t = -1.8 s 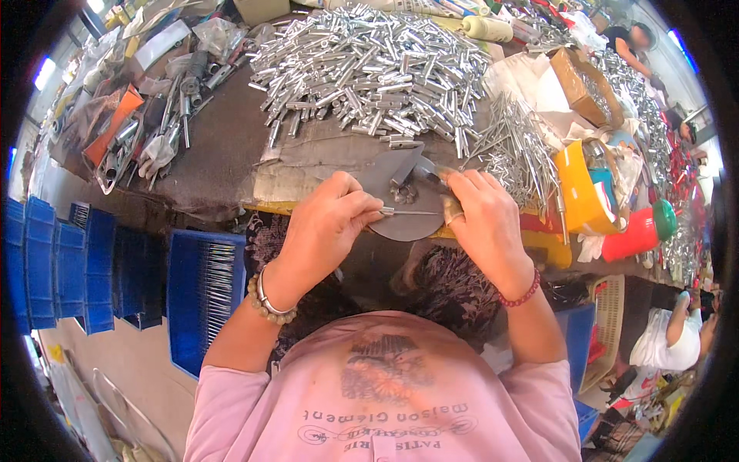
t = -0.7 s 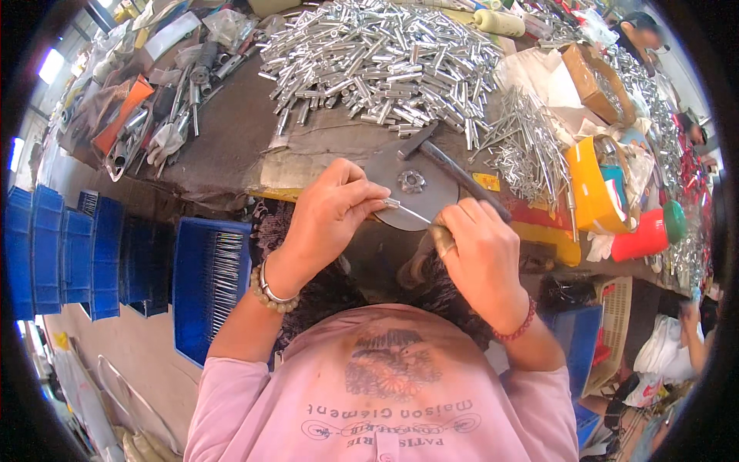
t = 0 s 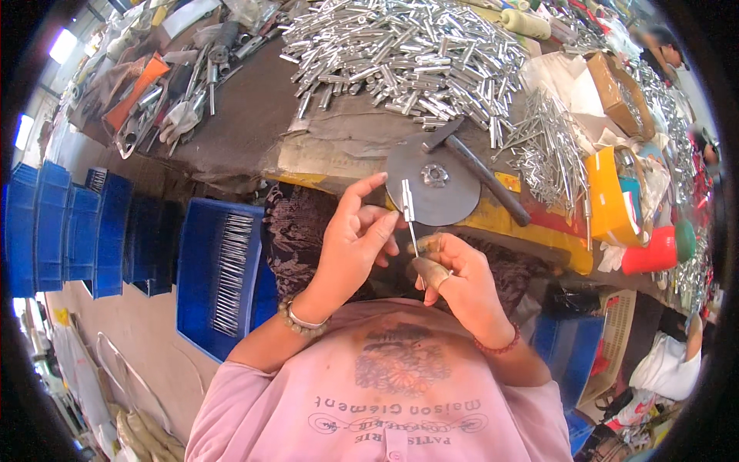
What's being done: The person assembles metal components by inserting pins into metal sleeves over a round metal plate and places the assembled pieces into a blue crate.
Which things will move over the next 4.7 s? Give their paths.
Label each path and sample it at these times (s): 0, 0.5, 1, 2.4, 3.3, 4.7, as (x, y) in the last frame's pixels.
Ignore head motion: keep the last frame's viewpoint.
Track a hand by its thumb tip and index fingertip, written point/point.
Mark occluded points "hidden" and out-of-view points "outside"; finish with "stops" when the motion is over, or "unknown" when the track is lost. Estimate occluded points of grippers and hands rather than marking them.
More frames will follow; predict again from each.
assembled metal sleeve with pin: (410, 214) (312, 213) (238, 285) hidden hidden hidden
metal sleeve: hidden hidden hidden (310, 96) (393, 178) (402, 192)
thin metal pin: hidden hidden hidden hidden (510, 139) (434, 198)
left hand: (392, 215)/(378, 178) (305, 212)/(285, 180) (231, 278)/(222, 276) (308, 113)/(307, 89) (400, 191)/(397, 175) (390, 199)/(394, 185)
right hand: (418, 264)/(412, 254) (457, 208)/(458, 188) (485, 189)/(481, 171) (438, 230)/(436, 213) (531, 147)/(527, 143) (463, 212)/(461, 209)

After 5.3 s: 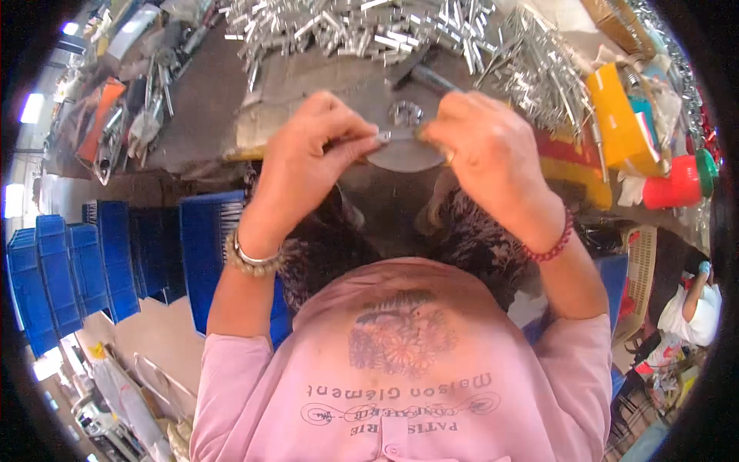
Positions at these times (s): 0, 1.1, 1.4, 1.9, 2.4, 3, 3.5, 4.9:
hammer: (430, 79) (430, 79) (430, 79) (430, 79) (430, 79) (430, 79) (430, 79) (445, 104)
thin metal pin: (405, 137) (429, 144) (427, 142) (421, 129) (415, 140) (425, 143) (413, 141) (428, 144)
right hand: (441, 139)/(441, 142) (458, 235)/(450, 224) (457, 233)/(449, 224) (454, 225)/(449, 219) (456, 242)/(456, 233) (503, 100)/(501, 98) (429, 141)/(430, 128) (482, 137)/(468, 104)

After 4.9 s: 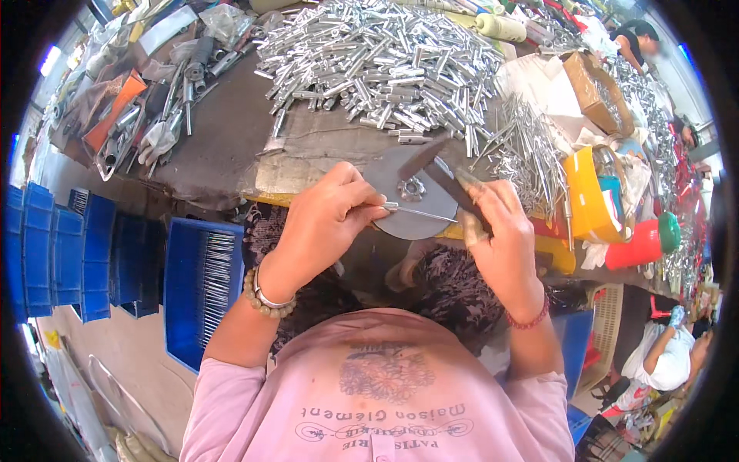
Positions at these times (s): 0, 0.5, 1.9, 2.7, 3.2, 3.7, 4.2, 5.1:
hammer: (448, 185) (441, 191) (455, 209) (445, 216) (434, 219) (465, 195) (513, 170) (479, 164)
metal sleeve: (388, 206) (387, 207) (386, 206) (387, 203) (381, 200) (386, 204) (407, 173) (406, 161)
thin metal pin: (426, 215) (421, 206) (419, 210) (413, 208) (433, 205) (426, 208) (445, 177) (441, 167)
left hand: (380, 213)/(375, 205) (373, 214)/(375, 201) (375, 214)/(375, 203) (378, 209)/(379, 200) (375, 207)/(376, 196) (368, 209)/(391, 200) (394, 181)/(394, 170) (396, 167)/(391, 160)
right hand: (471, 213)/(465, 184) (463, 224)/(455, 196) (474, 245)/(464, 223) (465, 247)/(450, 227) (453, 250)/(437, 231) (474, 233)/(472, 197) (508, 213)/(519, 178) (479, 207)/(469, 166)

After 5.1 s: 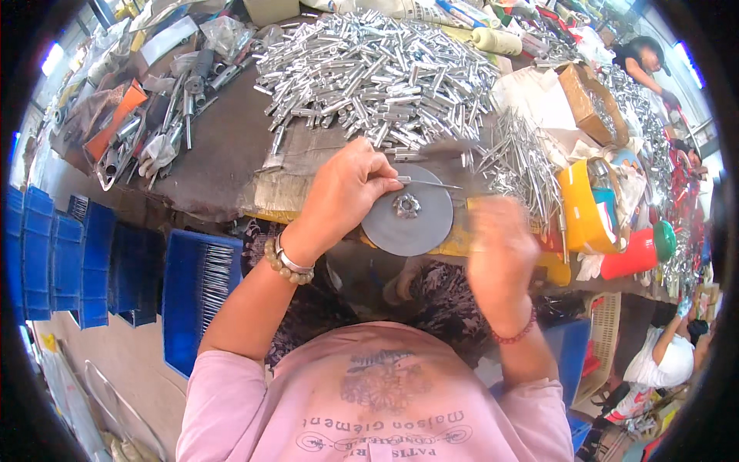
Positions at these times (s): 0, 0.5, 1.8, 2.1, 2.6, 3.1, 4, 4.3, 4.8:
hammer: (471, 182) (444, 188) (484, 151) (449, 184) (467, 174) (445, 193) stops
metal sleeve: (401, 179) (396, 179) (397, 180) (401, 178) (398, 178) (391, 227) (371, 235) (300, 227) (217, 317)
thin metal pin: (435, 185) hidden (428, 174) (422, 176) (428, 174) (423, 240) (382, 274) (318, 277) hidden
left hand: (391, 186)/(386, 179) (389, 183)/(383, 177) (386, 186)/(381, 181) (387, 187)/(383, 179) (386, 186)/(384, 179) (375, 229)/(378, 220) (368, 250)/(351, 212) (308, 248)/(282, 213) (217, 315)/(208, 315)
right hand: (471, 224)/(461, 185) (477, 221)/(459, 191) (496, 202)/(491, 164) (469, 217)/(449, 187) (477, 218)/(465, 176) (462, 209)/(457, 190) (385, 302)/(378, 289) (415, 273)/(409, 249) (442, 237)/(439, 220)

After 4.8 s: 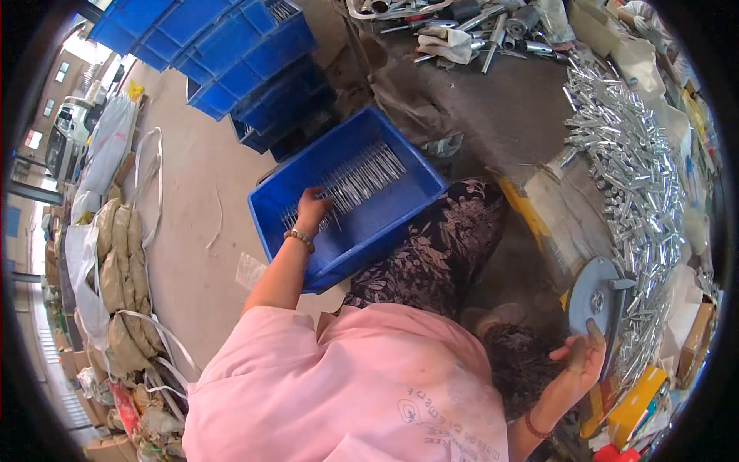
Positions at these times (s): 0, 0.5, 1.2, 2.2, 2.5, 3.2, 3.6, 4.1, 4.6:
metal sleeve: (563, 153) (563, 153) (563, 153) (579, 284) (578, 283) (574, 291) (574, 293) stops
thin metal pin: hidden hidden hidden hidden (632, 321) (584, 309) (582, 308) (581, 321) (585, 324)
left hand: (330, 201)/(320, 192) (334, 182)/(323, 171) (555, 156)/(548, 142) (570, 284)/(578, 276) (571, 281)/(577, 274) (566, 291)/(573, 283) (565, 291)/(573, 283) (560, 292)/(569, 286) (566, 296)/(573, 288)
right hand: (581, 337)/(587, 323) (581, 340)/(586, 328) (570, 350)/(578, 342) (620, 324)/(624, 316) (627, 332)/(637, 322) (587, 326)/(587, 326) (585, 328)/(585, 323) (625, 333)/(627, 329) (624, 325)/(626, 318)

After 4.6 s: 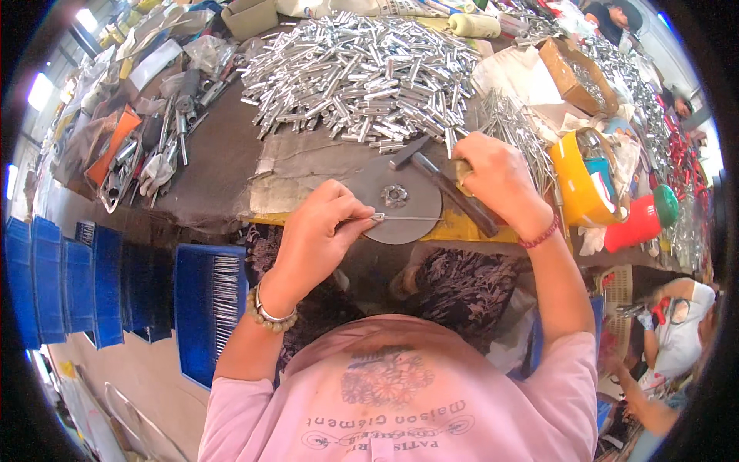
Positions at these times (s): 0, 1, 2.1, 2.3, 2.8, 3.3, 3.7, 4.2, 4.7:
hammer: (441, 182) (424, 168) (428, 194) (419, 177) (432, 195) stops
metal sleeve: (375, 217) (376, 216) (374, 215) (373, 220) (375, 221) (370, 219) (363, 228) (234, 272) (226, 323)
thin metal pin: (413, 218) (407, 216) (407, 211) (402, 222) (404, 231) (388, 257) (377, 268) (262, 296) hidden
left hand: (368, 224)/(365, 214) (368, 225)/(366, 214) (365, 222)/(363, 213) (365, 224)/(366, 213) (362, 226)/(366, 215) (350, 237)/(344, 202) (359, 247)/(341, 209) (240, 282)/(225, 269) (222, 318)/(214, 319)
right hand: (466, 167)/(459, 161) (431, 201)/(427, 178) (450, 222)/(440, 198) (438, 220)/(433, 201) (436, 248)/(434, 240) (391, 284)/(389, 272) (380, 295)/(375, 282) (379, 277)/(374, 265) (376, 281)/(369, 276)

